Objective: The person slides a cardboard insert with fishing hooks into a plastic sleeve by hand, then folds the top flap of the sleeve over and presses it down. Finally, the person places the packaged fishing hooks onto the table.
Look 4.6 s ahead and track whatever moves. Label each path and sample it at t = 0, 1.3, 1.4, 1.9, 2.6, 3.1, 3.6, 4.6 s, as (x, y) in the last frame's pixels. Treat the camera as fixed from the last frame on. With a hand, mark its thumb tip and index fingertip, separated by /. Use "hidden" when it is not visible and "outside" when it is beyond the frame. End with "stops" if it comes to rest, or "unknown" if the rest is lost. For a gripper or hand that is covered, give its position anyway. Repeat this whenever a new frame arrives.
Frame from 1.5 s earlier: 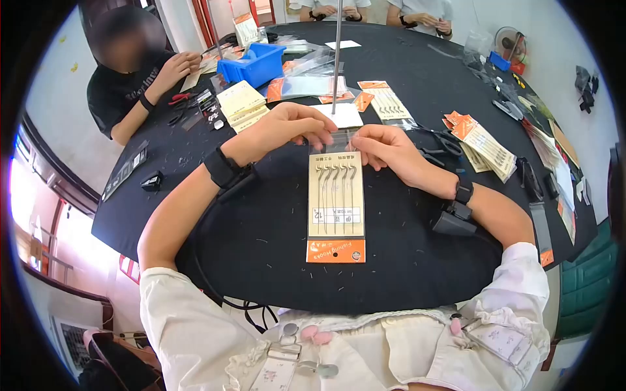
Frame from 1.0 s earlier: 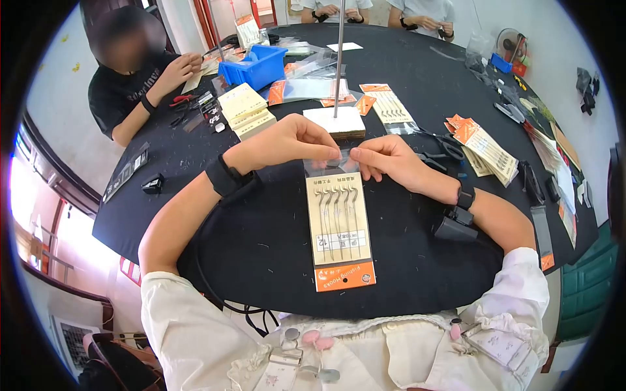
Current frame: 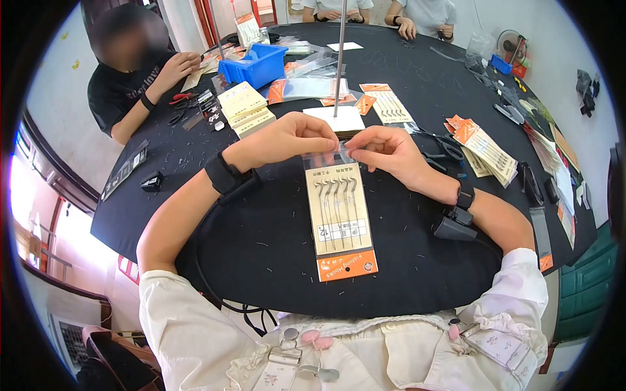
clear plastic sleeve with orange header and fishing hook card: (338, 215) (345, 201) (347, 201) (354, 204) (357, 209) (356, 206) (357, 203) (360, 214)
left hand: (335, 146)/(338, 152) (333, 149)/(340, 135) (333, 148)/(340, 135) (335, 155)/(345, 141) (337, 164)/(345, 147) (335, 153)/(338, 143) (332, 138)/(334, 135) (336, 148)/(344, 135)
right hand: (356, 156)/(348, 149) (362, 142)/(355, 136) (363, 141)/(356, 136) (362, 146)/(354, 140) (363, 140)/(356, 139) (366, 136)/(358, 135) (367, 134)/(360, 131) (360, 151)/(352, 151)

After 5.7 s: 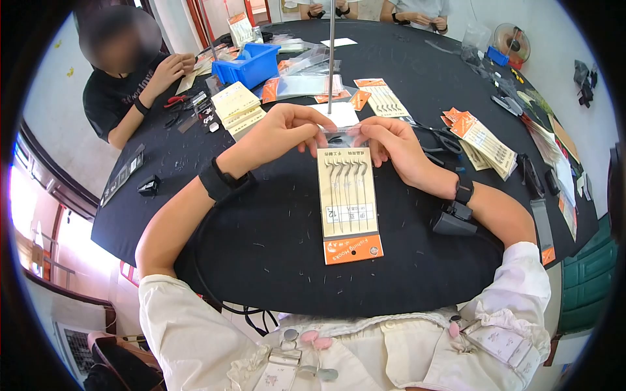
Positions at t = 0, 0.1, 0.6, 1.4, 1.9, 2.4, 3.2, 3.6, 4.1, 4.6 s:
clear plastic sleeve with orange header and fishing hook card: (348, 198) (348, 198) (347, 204) (334, 208) (320, 201) (319, 188) (308, 202) (305, 207) (308, 205) (317, 193)
left hand: (318, 130)/(333, 132) (316, 129)/(333, 131) (327, 128)/(333, 141) (330, 146)/(331, 148) (329, 141)/(326, 142) (313, 126)/(322, 127) (334, 147)/(334, 135) (336, 155)/(339, 143) (332, 142)/(330, 135) (315, 127)/(312, 122)
right hand: (366, 128)/(351, 132) (367, 127)/(351, 132) (364, 128)/(351, 141) (361, 133)/(355, 150) (355, 149)/(348, 150) (359, 140)/(350, 142) (351, 148)/(339, 151) (348, 155)/(338, 159) (349, 154)/(339, 160) (354, 143)/(343, 147)

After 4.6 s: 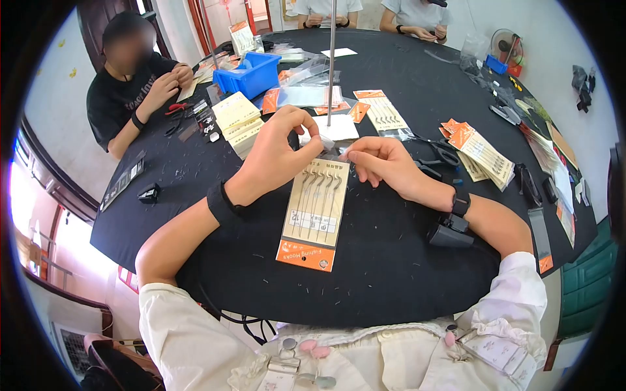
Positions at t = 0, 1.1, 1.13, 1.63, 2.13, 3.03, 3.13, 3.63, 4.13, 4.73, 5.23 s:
clear plastic sleeve with orange header and fishing hook card: (316, 206) (318, 209) (318, 209) (320, 215) (320, 216) (317, 238) (318, 239) (332, 218) (332, 218) (339, 202) (340, 203)
left hand: (315, 141)/(312, 136) (314, 147)/(317, 142) (315, 146)/(317, 142) (330, 149)/(314, 149) (321, 151)/(317, 150) (334, 172)/(326, 167) (336, 172)/(327, 168) (331, 158)/(328, 159) (333, 154)/(328, 156) (319, 135)/(320, 142) (315, 140)/(321, 143)

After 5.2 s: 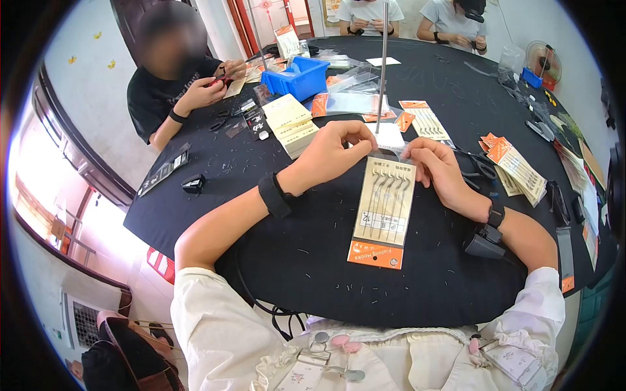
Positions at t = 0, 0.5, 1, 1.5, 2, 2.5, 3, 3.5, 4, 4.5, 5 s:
clear plastic sleeve with orange header and fishing hook card: (385, 206) (384, 208) (377, 215) (373, 229) (376, 224) stops
left hand: (367, 145)/(372, 148) (367, 148)/(371, 149) (383, 153)/(379, 156) (387, 173)/(381, 175) (384, 167)/(381, 170) stops
right hand: (414, 149)/(404, 157) (417, 152)/(404, 157) (413, 161)/(399, 163) (402, 169)/(394, 174) (410, 167)/(396, 171) (414, 169)/(397, 170) (412, 168)/(396, 168) (411, 158)/(408, 157) (412, 155)/(415, 154) (419, 148)/(416, 153) (421, 147)/(416, 151)

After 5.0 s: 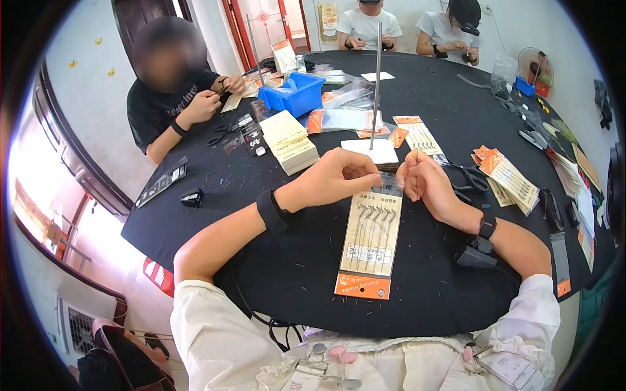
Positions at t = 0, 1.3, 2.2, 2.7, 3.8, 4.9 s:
left hand: (378, 181)/(377, 185) (369, 172)/(374, 156) (374, 180)/(372, 177) (378, 187)/(377, 179) (372, 179)/(372, 176) (371, 176)/(367, 177)
right hand: (413, 163)/(409, 167) (394, 180)/(385, 183) (387, 195)/(378, 197) stops

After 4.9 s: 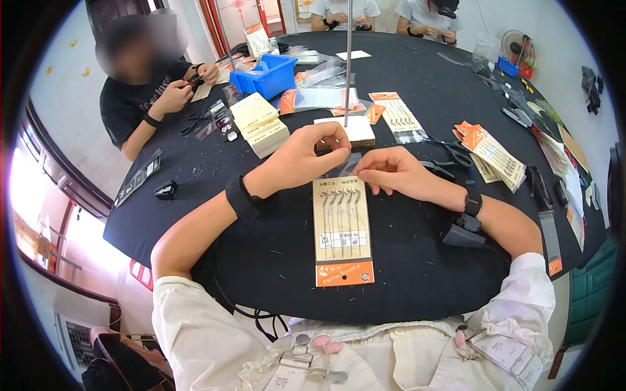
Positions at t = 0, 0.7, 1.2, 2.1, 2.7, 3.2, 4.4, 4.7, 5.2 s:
clear plastic sleeve with orange header and fishing hook card: (341, 224) (342, 222) (341, 226) (362, 210) (361, 198) (351, 193) (337, 218) (336, 223) (331, 226)
left hand: (344, 153)/(340, 154) (347, 158)/(353, 156) (353, 164)/(356, 146) (345, 155)/(345, 158) (334, 142)/(341, 138) (330, 134)/(336, 128) (351, 162)/(356, 149) (352, 166)/(354, 153) (354, 171)/(352, 162)
right hand: (362, 176)/(356, 179) (363, 173)/(357, 177) (363, 172)/(357, 176) (377, 141)/(372, 148) (380, 136)/(368, 145) (382, 146)/(370, 147) (369, 157)/(359, 166) (369, 160)/(357, 170) (367, 177)/(352, 174)

